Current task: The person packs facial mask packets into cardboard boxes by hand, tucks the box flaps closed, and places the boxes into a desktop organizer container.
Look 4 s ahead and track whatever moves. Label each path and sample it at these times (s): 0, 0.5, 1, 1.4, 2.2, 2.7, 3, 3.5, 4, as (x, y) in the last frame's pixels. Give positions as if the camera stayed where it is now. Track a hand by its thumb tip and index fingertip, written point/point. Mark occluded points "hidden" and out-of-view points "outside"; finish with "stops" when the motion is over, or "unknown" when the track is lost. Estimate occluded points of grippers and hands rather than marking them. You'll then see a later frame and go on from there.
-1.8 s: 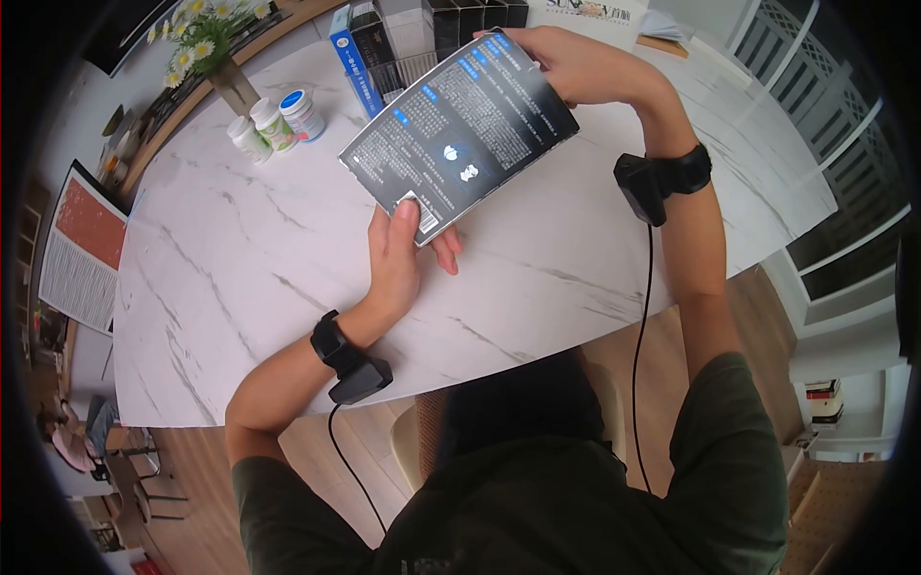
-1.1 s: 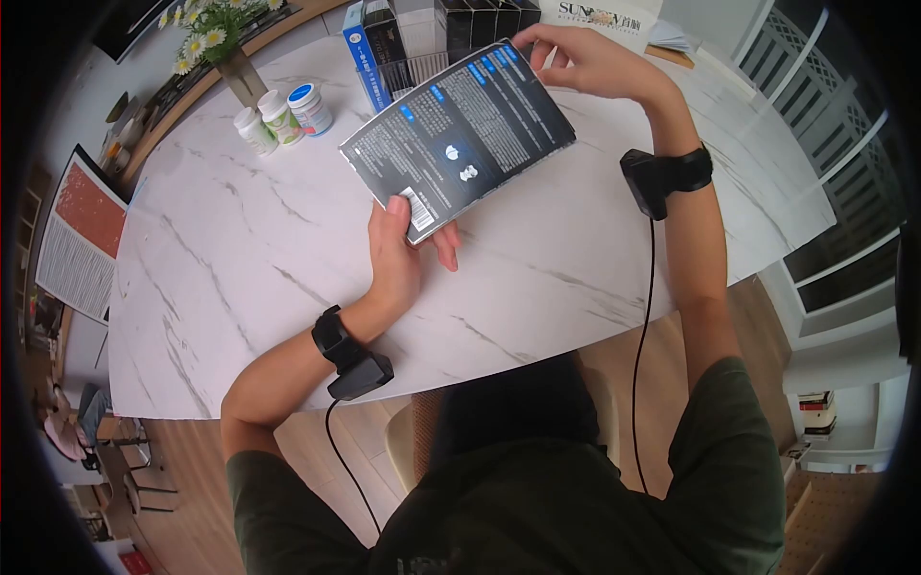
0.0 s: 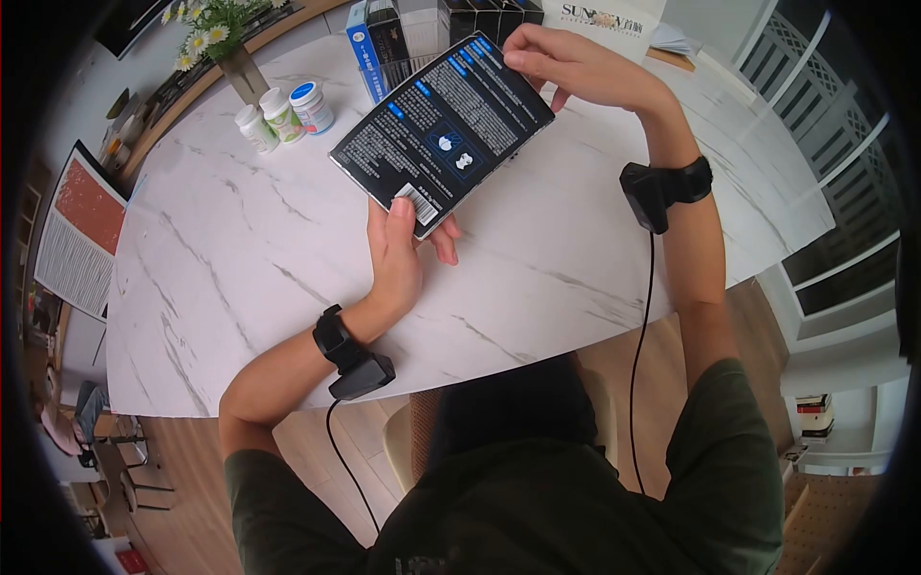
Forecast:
black facial mask box: (440, 134) (412, 139) (417, 136) (379, 150) (343, 161) (303, 184) (299, 185) (296, 209) (296, 209)
stack of black mask packets: hidden (505, 146) (502, 158) (503, 158) (482, 131) (469, 137) (467, 137) (461, 136) (456, 134)
left hand: (393, 194)/(426, 183) (427, 241)/(427, 172) (447, 210)/(438, 196) (417, 197)/(426, 198) (403, 191)/(438, 194) (332, 164)/(366, 158) (325, 162)/(353, 158) (323, 168)/(366, 159) (362, 170)/(341, 150)
right hand: (509, 59)/(509, 69) (464, 91)/(463, 102) (496, 165)/(464, 161) (499, 154)/(470, 147) (510, 136)/(501, 138) (519, 135)/(515, 140) (521, 136)/(514, 134) (531, 135)/(546, 97) (523, 142)/(526, 105)

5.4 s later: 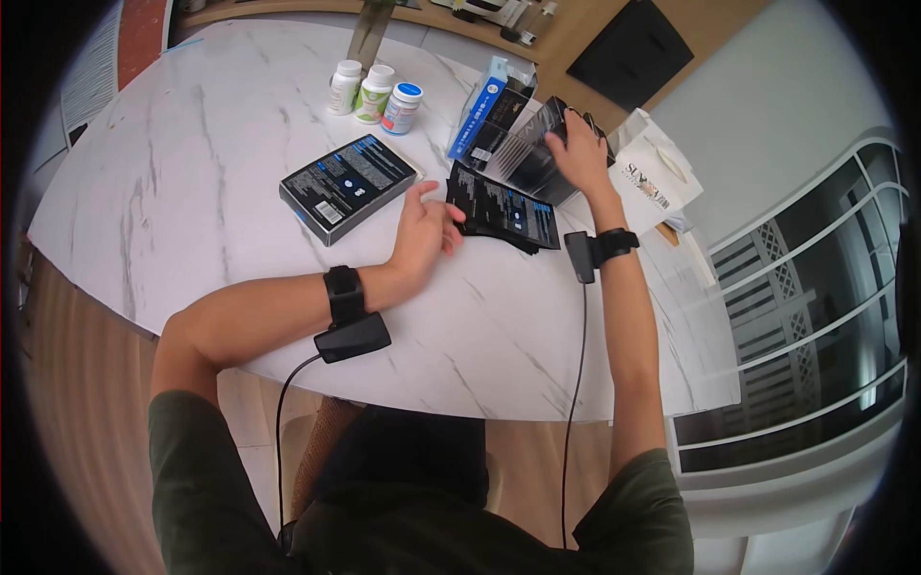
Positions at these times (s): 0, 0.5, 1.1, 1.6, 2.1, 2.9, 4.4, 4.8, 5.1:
black facial mask box: (527, 141) (527, 141) (528, 134) (535, 122) (609, 113) (458, 192) (467, 216) (464, 206) (462, 199)
left hand: (440, 208)/(445, 189) (423, 187)/(385, 161) (433, 197)/(411, 146) (467, 226)/(497, 186) (497, 263)/(515, 252) (497, 245)/(495, 260) (495, 288)/(490, 283) (491, 282)/(486, 271) (492, 277)/(494, 245)
right hand: (552, 133)/(571, 106) (551, 136)/(569, 116) (550, 127)/(567, 119) (554, 118)/(568, 121) (666, 162)/(666, 176) (543, 251)/(530, 248) (522, 262)/(523, 240) (554, 244)/(516, 233) (544, 248)/(506, 241)

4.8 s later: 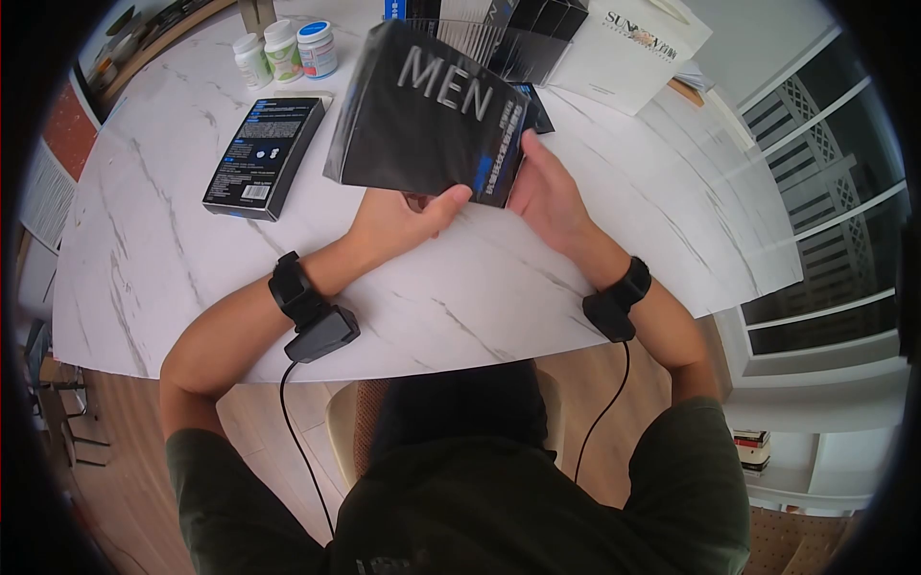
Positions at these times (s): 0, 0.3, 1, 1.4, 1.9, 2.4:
black facial mask box: (426, 118) (418, 111) (449, 110) (431, 96) (440, 101) (391, 98)
left hand: (461, 200)/(455, 187) (457, 195)/(448, 153) (453, 188)/(439, 176) (441, 175)/(436, 163) (454, 182)/(453, 155) (449, 173)/(452, 169)
right hand: (531, 127)/(480, 128) (515, 137)/(468, 142) (514, 142)/(469, 144) (537, 118)/(483, 129) (505, 154)/(496, 135) (525, 134)/(523, 135)

